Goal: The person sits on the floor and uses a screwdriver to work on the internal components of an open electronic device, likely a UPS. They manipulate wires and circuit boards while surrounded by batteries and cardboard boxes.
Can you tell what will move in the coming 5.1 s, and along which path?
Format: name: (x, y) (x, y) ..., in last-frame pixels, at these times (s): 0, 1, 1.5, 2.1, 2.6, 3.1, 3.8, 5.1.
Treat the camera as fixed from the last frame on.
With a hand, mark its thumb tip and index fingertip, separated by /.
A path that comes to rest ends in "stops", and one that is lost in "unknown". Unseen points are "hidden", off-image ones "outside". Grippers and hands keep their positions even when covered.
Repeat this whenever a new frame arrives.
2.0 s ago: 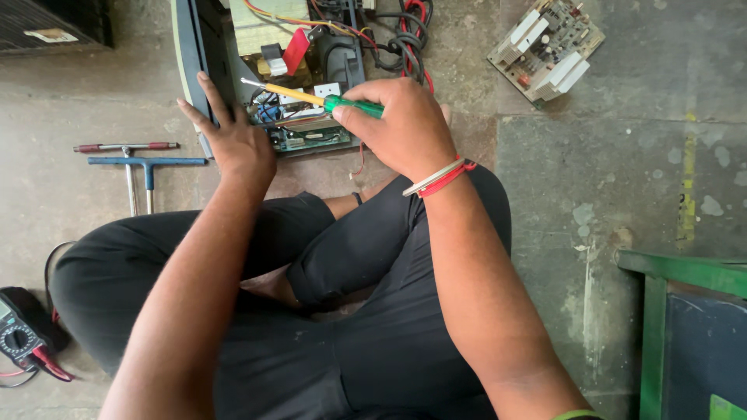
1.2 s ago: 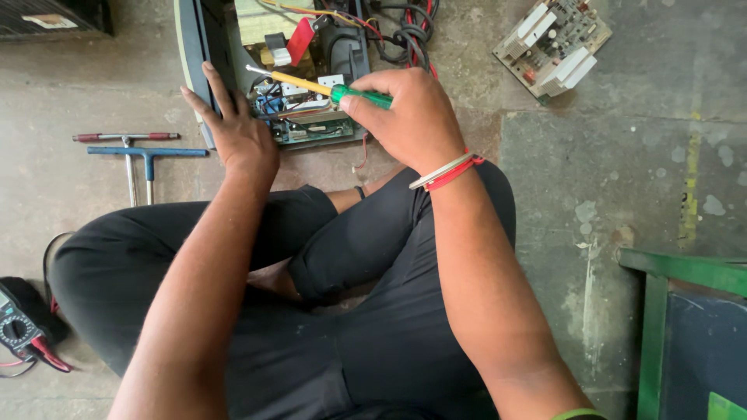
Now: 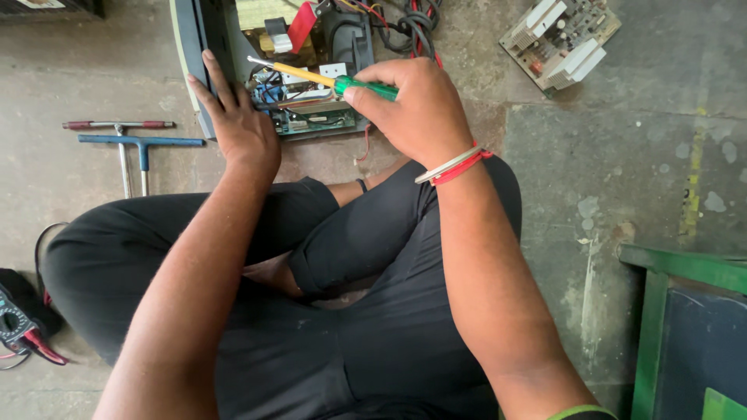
yellow screwdriver shaft: (294, 71) (308, 71) (307, 66) (306, 74) (304, 73) (314, 68) (308, 71) (321, 67)
left hand: (264, 120)/(244, 89) (248, 128)/(245, 132) (269, 135)/(255, 128) (255, 146)/(263, 147) (258, 132)/(260, 133) (261, 127)/(260, 127) (261, 128)/(262, 123) (261, 135)/(259, 131)

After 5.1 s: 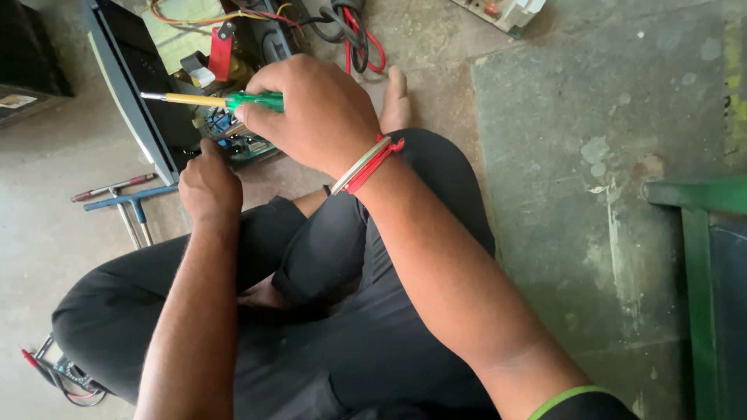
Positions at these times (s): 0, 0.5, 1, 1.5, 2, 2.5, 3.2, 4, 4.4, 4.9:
green screwdriver handle: (257, 104) (254, 105) (255, 108) (253, 130) (228, 158) (191, 167) (159, 179) stops
yellow screwdriver shaft: (187, 99) (186, 103) (179, 109) (188, 137) (177, 169) (186, 195) (134, 196) (145, 200) stops
left hand: (220, 162)/(216, 159) (221, 161)/(215, 157) (224, 159)/(222, 152) (234, 172)/(230, 161) (286, 186)/(248, 154) (289, 187)/(257, 152) (291, 185)/(265, 154) (281, 183)/(269, 158) (279, 184)/(269, 160) (279, 186)/(272, 165)
right hand: (239, 111)/(252, 97) (236, 114)/(250, 100) (235, 119)/(246, 99) (236, 142)/(250, 120) (217, 170)/(223, 146) (182, 178)/(183, 156) (156, 189)/(147, 164) (162, 192)/(155, 167) stops

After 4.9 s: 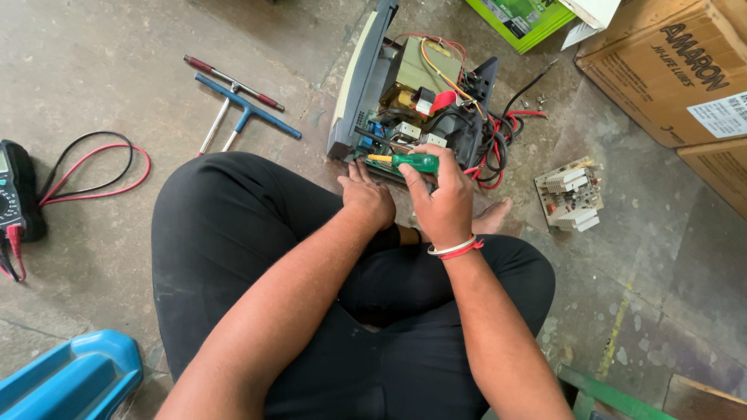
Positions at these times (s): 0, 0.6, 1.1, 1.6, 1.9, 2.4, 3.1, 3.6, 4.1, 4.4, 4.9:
green screwdriver handle: (416, 162) (412, 161) (412, 161) (409, 157) (400, 139) (400, 131) stops
yellow screwdriver shaft: (377, 157) (375, 158) (375, 158) (374, 158) (370, 149) (373, 144) stops
left hand: (385, 203)/(378, 182) (385, 203)/(376, 180) (384, 207)/(376, 181) (385, 209)/(375, 180) (386, 212)/(375, 183) (386, 205)/(373, 183) (390, 200)/(379, 180) (392, 215)/(382, 185) (389, 220)/(383, 192) (391, 222)/(387, 194) (393, 224)/(388, 197)
right hand: (402, 166)/(419, 150) (400, 166)/(416, 150) (399, 166)/(415, 149) (396, 162)/(416, 128) (391, 148)/(398, 94) (383, 128)/(394, 94) (386, 124)/(393, 99) (387, 132)/(395, 102) (409, 139)/(410, 106) (404, 132)/(409, 97) (389, 135)/(401, 99)

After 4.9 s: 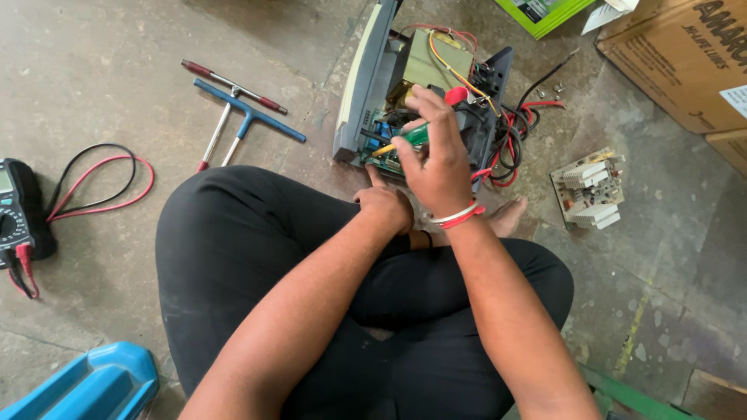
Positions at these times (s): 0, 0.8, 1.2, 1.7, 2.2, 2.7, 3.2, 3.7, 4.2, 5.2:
green screwdriver handle: (414, 138) (414, 145) (419, 137) (414, 143) (409, 144) (406, 130) (398, 139) hidden hidden hidden
left hand: (402, 228)/(397, 198) (404, 230)/(397, 196) (404, 230)/(398, 195) (405, 229)/(398, 197) (407, 225)/(397, 193) (396, 145)/(388, 131) (401, 159)/(387, 135) (420, 129)/(401, 105) (406, 132)/(401, 118) (412, 145)/(402, 132)
right hand: (398, 143)/(411, 104) (397, 141)/(405, 111) (405, 144)/(417, 104) (395, 137)/(412, 98) (403, 148)/(402, 113) (383, 141)/(417, 75) (393, 68)/outside (320, 67)/(345, 5) (328, 59)/(372, 14) (305, 96)/(347, 27)

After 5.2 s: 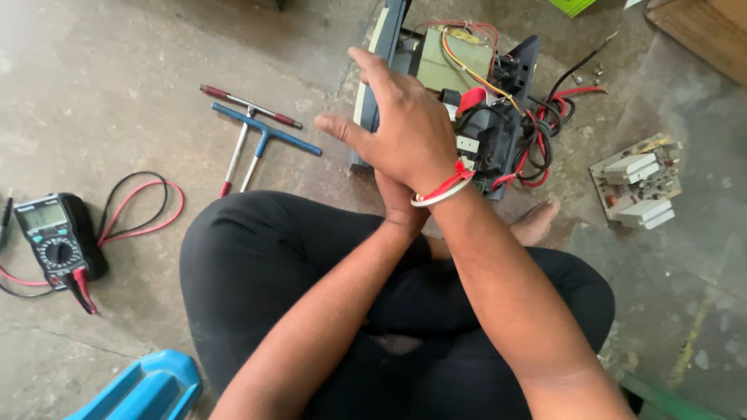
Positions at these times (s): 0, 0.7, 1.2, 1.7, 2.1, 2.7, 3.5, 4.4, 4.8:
green screwdriver handle: hidden hidden (481, 165) (532, 177) (524, 177) (596, 160) (554, 146) (546, 151) (570, 154)
yellow screwdriver shaft: hidden hidden hidden hidden hidden (528, 168) (415, 70) (453, 90) (485, 113)
left hand: (434, 154)/(423, 142) (443, 172)/(447, 149) (467, 184)/(457, 166) (501, 187)/(495, 181) (496, 185)/(494, 177) (537, 180)/(533, 168) (398, 51)/(406, 41) (436, 68)/(442, 62) (480, 108)/(484, 99)
right hand: (318, 125)/(357, 49) (404, 85)/(418, 51) (485, 187)/(496, 134) (536, 179)/(544, 148) (528, 180)/(533, 150) (599, 155)/(627, 122) (570, 154)/(572, 141) (574, 150)/(564, 143) (605, 142)/(576, 145)

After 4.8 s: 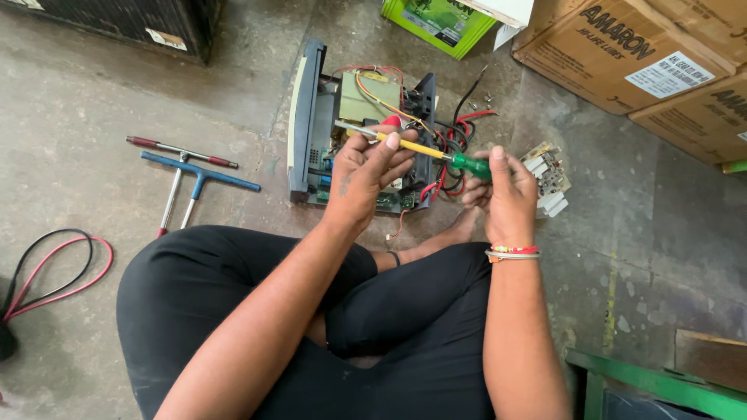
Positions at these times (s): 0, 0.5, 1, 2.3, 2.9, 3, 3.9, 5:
green screwdriver handle: (475, 167) (483, 169) (464, 180) (444, 183) (445, 185) (444, 185) (444, 185) hidden
yellow screwdriver shaft: (397, 141) (403, 159) (427, 199) hidden hidden hidden hidden hidden
left hand: (390, 137)/(394, 130) (396, 154)/(400, 153) (424, 192)/(425, 172) (414, 197)/(413, 188) (412, 198)/(409, 190) (412, 198)/(409, 190) (414, 198)/(412, 190) (452, 207)/(446, 167)
right hand: (498, 153)/(478, 159) (478, 163)/(486, 143) (445, 183)/(462, 170) (421, 185)/(444, 177) (419, 187)/(442, 178) (420, 185)/(443, 177) (420, 187)/(442, 179) (394, 159)/(412, 119)

